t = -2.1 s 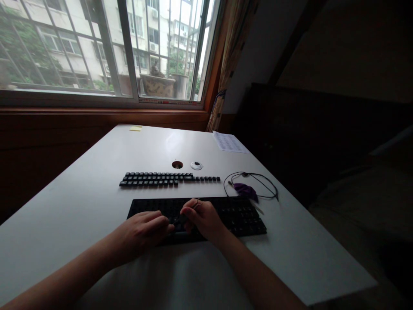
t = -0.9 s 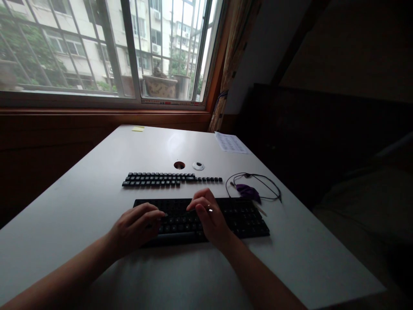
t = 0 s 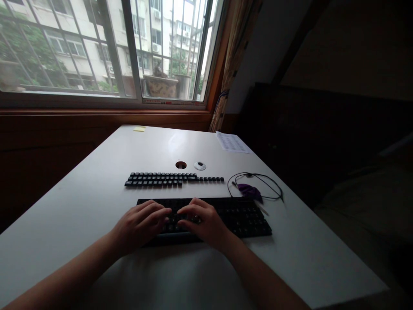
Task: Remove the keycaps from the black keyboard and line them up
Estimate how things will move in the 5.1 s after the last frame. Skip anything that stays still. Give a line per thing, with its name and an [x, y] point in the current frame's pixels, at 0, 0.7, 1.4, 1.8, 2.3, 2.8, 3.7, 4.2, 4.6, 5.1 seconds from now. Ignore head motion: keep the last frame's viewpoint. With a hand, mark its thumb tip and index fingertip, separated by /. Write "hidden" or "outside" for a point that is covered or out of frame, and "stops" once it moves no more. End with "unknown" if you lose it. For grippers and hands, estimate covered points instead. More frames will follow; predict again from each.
wire keycap puller: [195, 216] [194, 186] [197, 189] [194, 192] [193, 191] [193, 191] [220, 192] [223, 201] stops
black keycap: [178, 218] [187, 187] [186, 185] stops
left hand: [163, 221]/[171, 212] [161, 210]/[164, 208] [159, 209]/[164, 209] [159, 209]/[164, 210] stops
right hand: [180, 225]/[178, 215] [188, 188]/[188, 186] [190, 187]/[188, 185] [189, 189]/[185, 183] [188, 188]/[185, 181] [189, 188]/[185, 182] [221, 177]/[218, 189] [218, 191]/[221, 201] [214, 193]/[218, 201] [222, 187]/[224, 196]

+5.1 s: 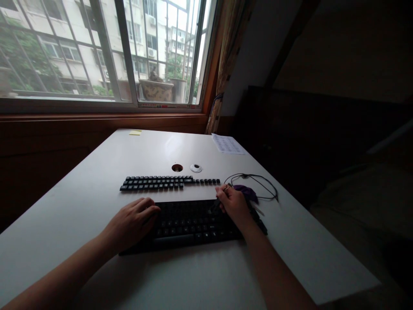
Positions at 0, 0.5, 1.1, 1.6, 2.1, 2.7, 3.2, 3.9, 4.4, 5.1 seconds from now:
wire keycap puller: [218, 202] [204, 207] [186, 215] [186, 218] [184, 215] [184, 215] [184, 212] [195, 214] [200, 213] [201, 212]
black keycap: [212, 217] [193, 214] [175, 223] [172, 227] [170, 223] [167, 219] [163, 214] hidden hidden [171, 227]
left hand: [155, 216]/[161, 213] [156, 219]/[164, 214] [163, 229]/[174, 223] [164, 231]/[167, 227] [162, 227]/[169, 223] [162, 226]/[167, 218] [160, 222]/[164, 211] [160, 228]/[161, 206] [163, 232]/[164, 209] [165, 231]/[165, 225]
right hand: [217, 188]/[220, 198] [207, 195]/[209, 201] [192, 207]/[190, 210] [189, 212]/[189, 213] [190, 211]/[190, 211] [188, 214]/[188, 212] [189, 214]/[188, 213] [182, 222]/[177, 220] [174, 232]/[173, 226] [171, 235]/[176, 226]

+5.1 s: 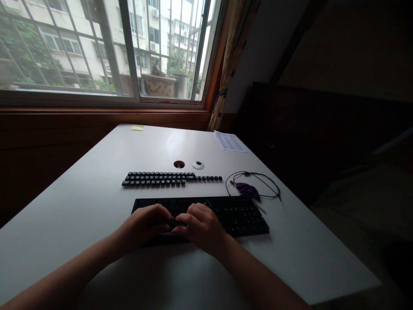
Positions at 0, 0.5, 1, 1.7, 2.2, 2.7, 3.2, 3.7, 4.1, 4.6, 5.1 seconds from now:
right hand: [173, 231]/[178, 222] [175, 228]/[179, 224] [174, 231]/[175, 221] [174, 230]/[176, 220] [174, 230]/[177, 220] [174, 230]/[176, 221] [175, 231]/[177, 221] [173, 232]/[176, 221] [176, 227]/[179, 218] [176, 226]/[177, 217] [178, 225]/[171, 218]

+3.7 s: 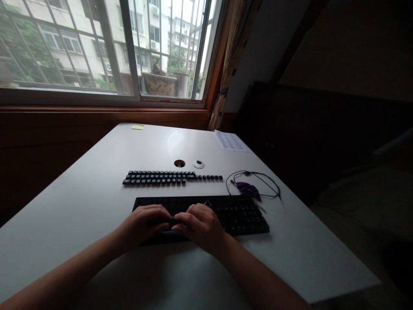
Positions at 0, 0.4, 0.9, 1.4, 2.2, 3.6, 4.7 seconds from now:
wire keycap puller: [205, 208] [207, 206] [207, 207] [204, 207] [203, 209] [196, 186] [198, 189]
black keycap: [173, 221] [176, 219] [173, 219] [172, 220] [173, 223] [189, 188] [190, 183]
right hand: [174, 230]/[176, 219] [177, 226]/[180, 217] [177, 225]/[178, 216] [179, 224]/[172, 216] [174, 231]/[175, 221] [192, 188]/[191, 186] [193, 188]/[189, 182]

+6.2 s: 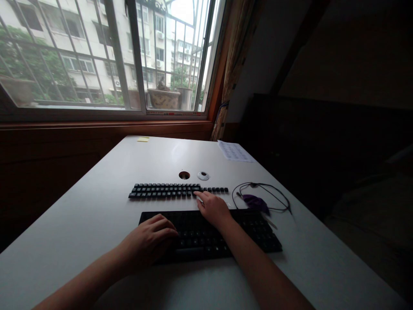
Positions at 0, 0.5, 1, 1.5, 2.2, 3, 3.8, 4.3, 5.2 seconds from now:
wire keycap puller: [202, 201] [201, 203] [200, 204] [200, 205] [216, 196] [267, 204] [276, 214] [269, 212] [242, 196]
left hand: [170, 240]/[180, 238] [171, 239]/[181, 237] [170, 239]/[181, 238] [170, 240]/[180, 239] [170, 241]/[181, 240] [153, 217]/[158, 215] [152, 217]/[156, 215] [154, 215]/[155, 214] [151, 214]/[153, 214]
right hand: [199, 201]/[195, 192] [197, 201]/[189, 193] [197, 203]/[187, 194] [197, 202]/[187, 192] [213, 190]/[203, 185] [277, 186]/[264, 189] [287, 203]/[275, 211] [275, 203]/[269, 210] [244, 186]/[247, 200]

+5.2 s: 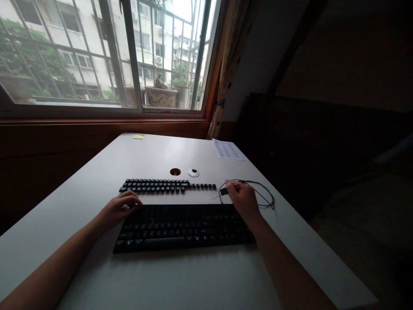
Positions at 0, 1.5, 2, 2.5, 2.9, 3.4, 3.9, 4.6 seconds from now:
wire keycap puller: [224, 191] [227, 200] [222, 205] [219, 207] [220, 209] [219, 210] [216, 213] [219, 210]
right hand: [227, 182]/[229, 195] [231, 189]/[231, 201] [222, 192]/[231, 206] [219, 194]/[227, 207] [213, 197]/[221, 210] [212, 195]/[216, 209] [209, 198]/[214, 209] [213, 195]/[217, 210]

